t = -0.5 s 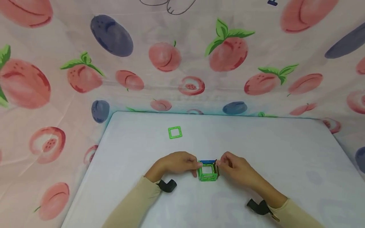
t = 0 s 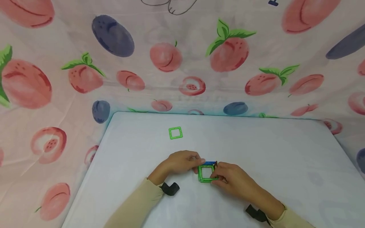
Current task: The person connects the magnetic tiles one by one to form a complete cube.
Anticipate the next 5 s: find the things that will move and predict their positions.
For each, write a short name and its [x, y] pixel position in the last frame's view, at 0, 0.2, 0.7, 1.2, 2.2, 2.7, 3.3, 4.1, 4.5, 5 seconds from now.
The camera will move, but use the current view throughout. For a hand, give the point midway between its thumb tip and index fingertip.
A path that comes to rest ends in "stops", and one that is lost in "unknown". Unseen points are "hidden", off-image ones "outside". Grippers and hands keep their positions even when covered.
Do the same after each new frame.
green square magnetic tile: [176, 133] [176, 133] [176, 133] [176, 133] [176, 133] [176, 133] [176, 133] [176, 134] [183, 134] [203, 139]
right hand: [212, 181] [213, 181] [212, 182] [216, 167] [213, 180] [204, 148] [181, 129] [174, 136] [186, 139] [206, 146]

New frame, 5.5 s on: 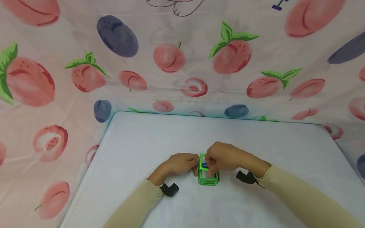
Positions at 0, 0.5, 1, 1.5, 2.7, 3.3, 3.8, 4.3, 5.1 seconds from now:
green square magnetic tile: [207, 162] [207, 171] [208, 173] [209, 174] stops
left hand: [200, 164] [201, 164] [203, 168] [203, 167] [203, 167] [202, 168] [203, 169] [204, 172] [205, 173]
right hand: [212, 172] [213, 180] [209, 156] [205, 166] [206, 168] [206, 169] stops

